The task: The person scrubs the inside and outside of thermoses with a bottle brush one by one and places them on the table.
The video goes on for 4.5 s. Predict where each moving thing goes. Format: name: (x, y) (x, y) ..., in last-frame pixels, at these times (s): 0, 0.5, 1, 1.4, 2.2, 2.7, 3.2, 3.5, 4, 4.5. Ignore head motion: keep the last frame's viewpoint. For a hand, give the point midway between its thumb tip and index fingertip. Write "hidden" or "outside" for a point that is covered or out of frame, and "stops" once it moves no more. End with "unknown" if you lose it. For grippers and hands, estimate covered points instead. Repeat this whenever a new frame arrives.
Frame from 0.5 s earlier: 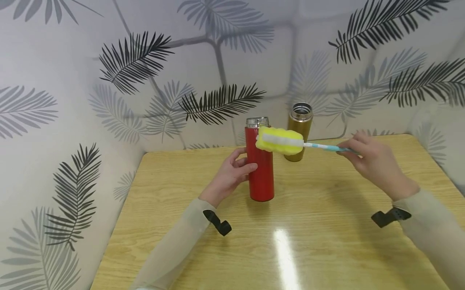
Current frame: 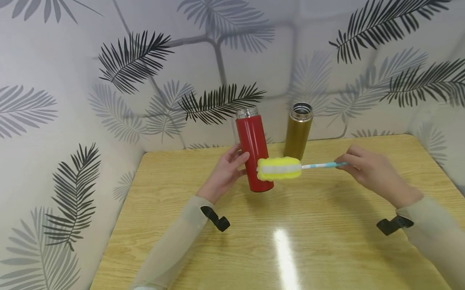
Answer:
red thermos: (254, 151) (258, 153) (259, 159) (255, 152) (258, 156) (261, 158) (254, 145) (257, 149) (260, 154) (260, 152)
bottle brush with yellow sponge and blue handle: (311, 166) (312, 161) (312, 143) (309, 152) (313, 150) (312, 140) (312, 163) (315, 151) (314, 141) (311, 147)
left hand: (248, 147) (251, 149) (256, 155) (248, 145) (251, 147) (254, 150) (245, 142) (248, 145) (254, 150) (252, 149)
right hand: (330, 166) (331, 162) (332, 150) (328, 158) (332, 154) (331, 149) (331, 164) (334, 158) (336, 149) (330, 153)

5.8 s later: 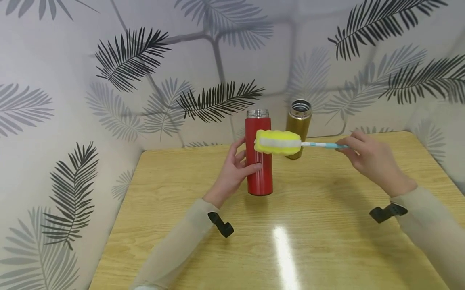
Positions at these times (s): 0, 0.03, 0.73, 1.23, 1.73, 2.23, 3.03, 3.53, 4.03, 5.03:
red thermos: (259, 154) (259, 154) (256, 148) (251, 144) (254, 151) (259, 153) (249, 141) (255, 149) (257, 154) (245, 143)
bottle brush with yellow sponge and blue handle: (310, 144) (310, 143) (306, 148) (309, 161) (309, 147) (310, 136) (307, 167) (310, 152) (312, 138) (311, 170)
left hand: (253, 149) (253, 149) (248, 145) (241, 141) (250, 147) (253, 149) (241, 141) (247, 148) (252, 151) (241, 144)
right hand: (332, 149) (332, 148) (326, 153) (328, 161) (330, 149) (329, 145) (324, 166) (330, 155) (331, 145) (330, 171)

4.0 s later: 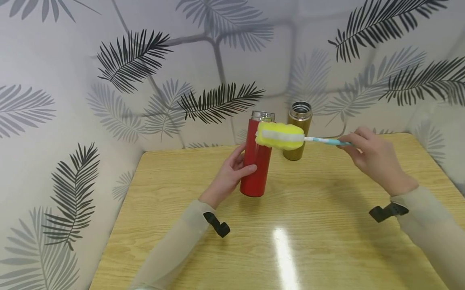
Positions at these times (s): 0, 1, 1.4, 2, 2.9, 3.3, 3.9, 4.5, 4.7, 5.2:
red thermos: (257, 155) (245, 144) (239, 143) (239, 142) (240, 142) (236, 142) (228, 141) (185, 145) (172, 145) (155, 147)
bottle brush with yellow sponge and blue handle: (312, 139) (311, 171) (314, 175) (300, 173) (293, 169) (291, 171) (291, 177) (311, 174) (313, 174) (315, 176)
left hand: (253, 152) (241, 145) (235, 143) (238, 145) (239, 146) (237, 145) (230, 145) (190, 148) (178, 148) (163, 149)
right hand: (332, 147) (331, 172) (334, 177) (319, 174) (312, 168) (310, 169) (311, 174) (330, 173) (333, 174) (334, 177)

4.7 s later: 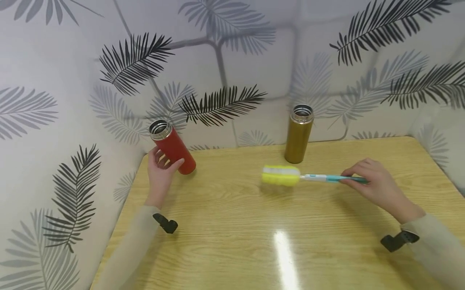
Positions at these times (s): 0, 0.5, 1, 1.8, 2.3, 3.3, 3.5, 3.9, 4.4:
red thermos: (173, 147) (157, 149) (151, 150) stops
bottle brush with yellow sponge and blue handle: (315, 177) (317, 179) (318, 180) (314, 180) (314, 180) (333, 176) (339, 180) (349, 180) (360, 170)
left hand: (179, 150) (164, 151) (160, 152) (165, 160) (195, 165) (211, 166) (221, 163) (238, 153) (261, 140)
right hand: (335, 177) (336, 180) (336, 180) (333, 181) (337, 180) (364, 164) (371, 158) (373, 150) (373, 138)

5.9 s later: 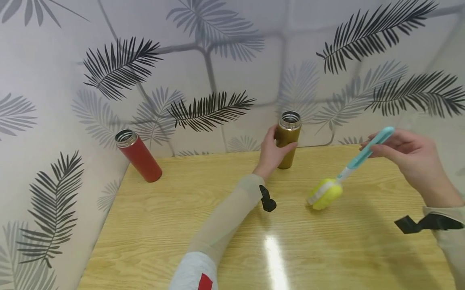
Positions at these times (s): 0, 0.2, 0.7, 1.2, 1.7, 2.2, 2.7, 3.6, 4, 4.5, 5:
gold thermos: (287, 140) (286, 143) (273, 154) (261, 167) (259, 177) stops
bottle brush with yellow sponge and blue handle: (347, 172) (347, 172) (342, 173) (337, 171) (333, 169) (332, 155) (335, 130) (323, 112) (311, 114) (303, 116) (288, 122)
left hand: (286, 134) (284, 137) (273, 147) (262, 159) (259, 169) stops
right hand: (360, 143) (360, 144) (355, 143) (350, 141) (344, 138) (350, 124) (366, 100) (360, 80) (346, 79) (332, 82) (307, 88)

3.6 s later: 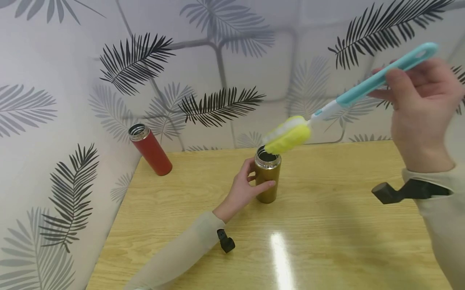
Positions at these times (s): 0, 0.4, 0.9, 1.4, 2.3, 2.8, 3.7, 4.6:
gold thermos: (267, 175) (267, 175) (267, 176) (267, 176) (268, 176) (265, 169) (261, 158) (262, 160)
bottle brush with yellow sponge and blue handle: (334, 106) (322, 108) (314, 111) (299, 116) (287, 127) (296, 130) (275, 148) (278, 152)
left hand: (266, 168) (266, 168) (267, 168) (267, 167) (268, 169) (267, 167) (261, 157) (262, 160)
right hand: (374, 75) (359, 73) (345, 76) (319, 83) (300, 93) (314, 98) (293, 132) (297, 137)

